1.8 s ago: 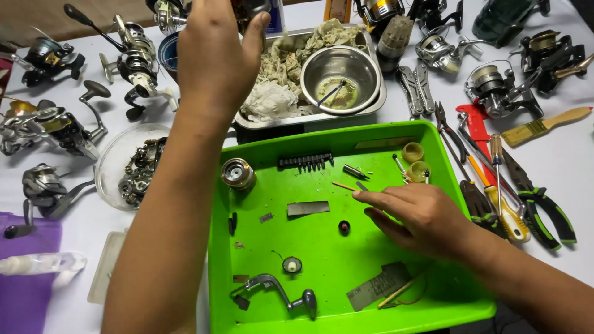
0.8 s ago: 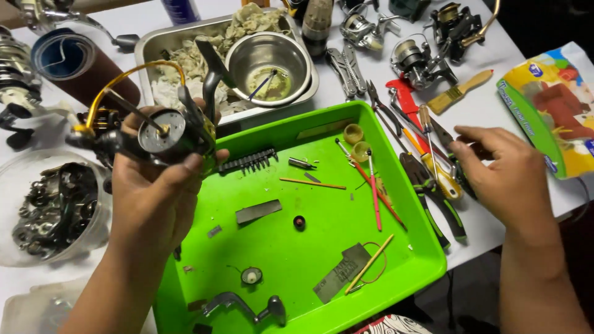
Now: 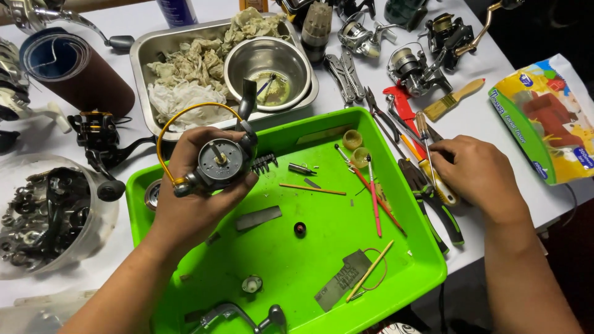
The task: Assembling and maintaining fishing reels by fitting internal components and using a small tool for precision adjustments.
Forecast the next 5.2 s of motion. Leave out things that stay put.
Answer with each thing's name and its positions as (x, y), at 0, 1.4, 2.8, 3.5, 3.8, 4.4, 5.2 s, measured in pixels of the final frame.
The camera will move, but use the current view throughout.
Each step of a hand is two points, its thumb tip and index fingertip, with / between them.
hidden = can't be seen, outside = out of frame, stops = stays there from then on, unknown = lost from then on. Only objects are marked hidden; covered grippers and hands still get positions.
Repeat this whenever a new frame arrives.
fishing reel body with shaft: (230, 148) (216, 141) (210, 148) (211, 158) (213, 162) (218, 164) (194, 165)
reel rotor with gold bail: (220, 161) (210, 153) (216, 160) (226, 164) (229, 167) (232, 171) (210, 174)
metal socket wrench: (410, 133) (418, 137) (342, 135) (270, 175) (265, 179) (268, 182) (263, 221)
small brass rotor nut: (221, 160) (210, 153) (217, 160) hidden hidden hidden hidden
left hand: (254, 176)/(227, 138) (242, 168)/(212, 123) (249, 167)/(224, 128) (237, 167)/(226, 126) (244, 172)/(232, 132) (247, 175)/(240, 138) (239, 166)/(212, 138)
right hand: (435, 155)/(432, 150) (423, 144)/(417, 133) (395, 158)/(372, 132) (318, 183)/(291, 163) (311, 189)/(282, 163) (311, 187)/(279, 166) (286, 221)/(270, 223)

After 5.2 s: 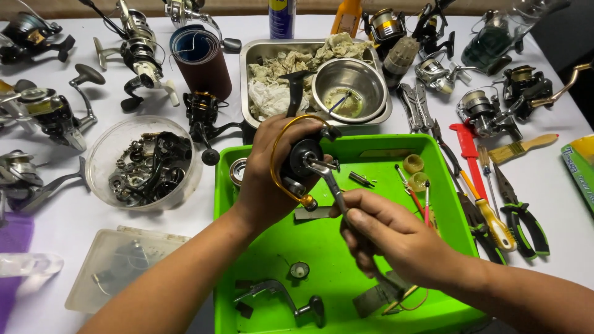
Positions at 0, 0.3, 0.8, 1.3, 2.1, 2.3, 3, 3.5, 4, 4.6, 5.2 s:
fishing reel body with shaft: (295, 148) (305, 156) (303, 163) (304, 161) (306, 147) (307, 147) (302, 159) (304, 160) stops
reel rotor with gold bail: (305, 159) (319, 167) (320, 175) (320, 171) (319, 158) (320, 159) (322, 165) (324, 169) stops
metal socket wrench: (343, 206) (365, 192) (371, 190) (355, 205) (488, 175) (485, 175) (479, 185) stops
left hand: (329, 157)/(317, 129) (323, 164)/(331, 136) (334, 185)/(337, 147) (325, 168)/(333, 138) (326, 181)/(324, 124) (337, 185)/(329, 127) (324, 174)/(328, 129) (328, 170)/(332, 131) (317, 157)/(335, 132) (320, 155)/(337, 132) (318, 157)/(340, 136)
right hand: (352, 216)/(334, 216) (379, 205)/(359, 208) (380, 194)/(372, 197) (358, 205)/(351, 227) (488, 183)/(482, 166) (482, 181)/(478, 162) (337, 167)/(341, 152) (331, 162)/(339, 162) (337, 165)/(342, 163) (341, 167)/(342, 158) (338, 166)/(349, 168)

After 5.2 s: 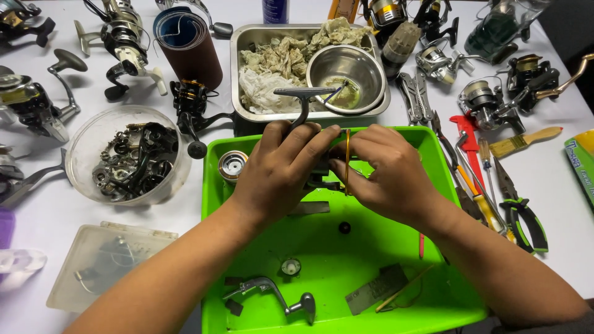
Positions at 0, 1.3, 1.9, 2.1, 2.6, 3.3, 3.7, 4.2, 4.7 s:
fishing reel body with shaft: (301, 154) (303, 156) (303, 156) (304, 157) (304, 157) (303, 155) (294, 150) (289, 148) (292, 139)
reel rotor with gold bail: (323, 163) (324, 164) (322, 164) (324, 165) (323, 166) (322, 163) (315, 157) (308, 153) (305, 136)
small brass rotor nut: hidden hidden hidden hidden hidden (356, 158) (361, 149) (374, 143) (360, 213)
left hand: (312, 150)/(335, 128) (337, 203)/(336, 129) (318, 166)/(333, 126) (319, 169)/(336, 129) (319, 168)/(334, 128) (305, 166)/(332, 127) (311, 170)/(324, 119) (310, 163)/(314, 115) (317, 157)/(315, 116)
right hand: (332, 160)/(344, 162) (336, 152)/(349, 162) (335, 164)/(349, 162) (336, 155)/(352, 166) (337, 157)/(359, 169) (339, 164)/(345, 161) (359, 156)/(360, 150) (376, 151)/(376, 148) (373, 161)/(364, 140)

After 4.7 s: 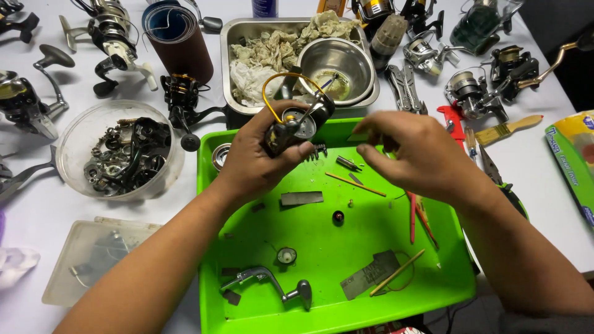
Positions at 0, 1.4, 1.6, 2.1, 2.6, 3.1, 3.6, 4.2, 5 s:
fishing reel body with shaft: (284, 130) (281, 132) (250, 92) (261, 63) (247, 60) (247, 78) stops
reel rotor with gold bail: (297, 127) (391, 83) (384, 86) (416, 76) (416, 88) (363, 121) (340, 172) (345, 183) (341, 178)
left hand: (309, 148)/(305, 108) (304, 139)/(295, 94) (275, 97)/(254, 51) (280, 82)/(269, 29) (263, 73)/(261, 53) (359, 184)/(345, 63) (347, 202)/(346, 128) (335, 203)/(349, 141) (329, 193)/(347, 136)
right hand: (363, 150)/(354, 130) (406, 93)/(385, 81) (401, 98)/(380, 83) (450, 73)/(391, 85) (448, 82)/(384, 102) (397, 111)/(332, 130) (373, 114)/(346, 155) (343, 116)/(345, 111) (363, 103)/(357, 86)

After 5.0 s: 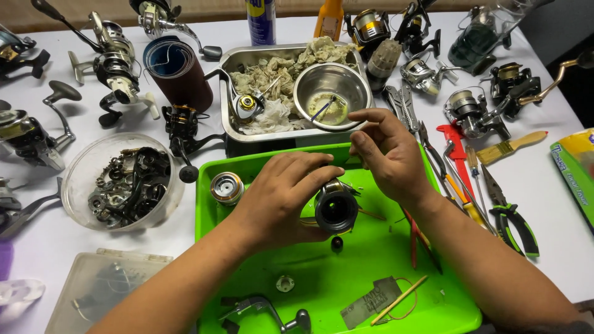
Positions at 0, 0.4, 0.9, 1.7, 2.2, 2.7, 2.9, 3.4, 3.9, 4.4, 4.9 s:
reel rotor with gold bail: (336, 209) (333, 207) (335, 210) (335, 223) (328, 212) (330, 211) (329, 211) (327, 207) (330, 220) (328, 217) (318, 200)
left hand: (325, 221)/(340, 169) (324, 217)/(338, 167) (324, 219)/(339, 171) (318, 230)/(340, 185) (316, 225)/(332, 173) (316, 227)/(334, 175) (316, 225)/(334, 174) (321, 229)/(330, 172) (326, 263)/(337, 192) (327, 265)/(339, 182) (320, 246)/(336, 172)
right hand: (356, 134)/(350, 116) (369, 129)/(359, 112) (371, 126)/(364, 108) (277, 104)/(279, 107) (275, 111)/(278, 108) (279, 115)/(275, 108) (275, 113)/(272, 107) (274, 120)/(274, 114) (274, 121)/(277, 117) (301, 130)/(296, 121) (536, 159)/(524, 141)

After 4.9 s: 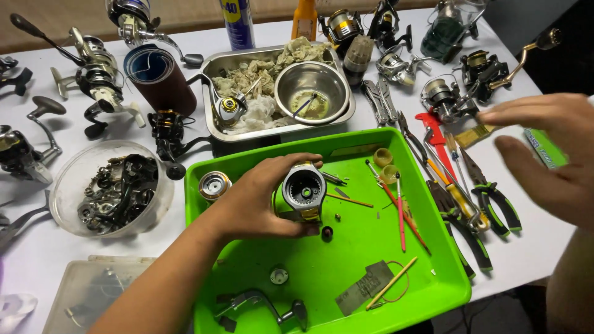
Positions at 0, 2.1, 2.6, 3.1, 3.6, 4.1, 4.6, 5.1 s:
pale yellow wooden stick: (392, 283) (392, 283) (392, 283) (392, 283) (390, 285) (405, 141) (352, 155) (345, 166)
left hand: (309, 233)/(319, 161) (313, 227)/(317, 153) (315, 228)/(322, 155) (310, 219)/(315, 152) (309, 219)/(318, 150) (309, 229)/(318, 168) (312, 231)/(317, 174) (314, 230)/(317, 176)

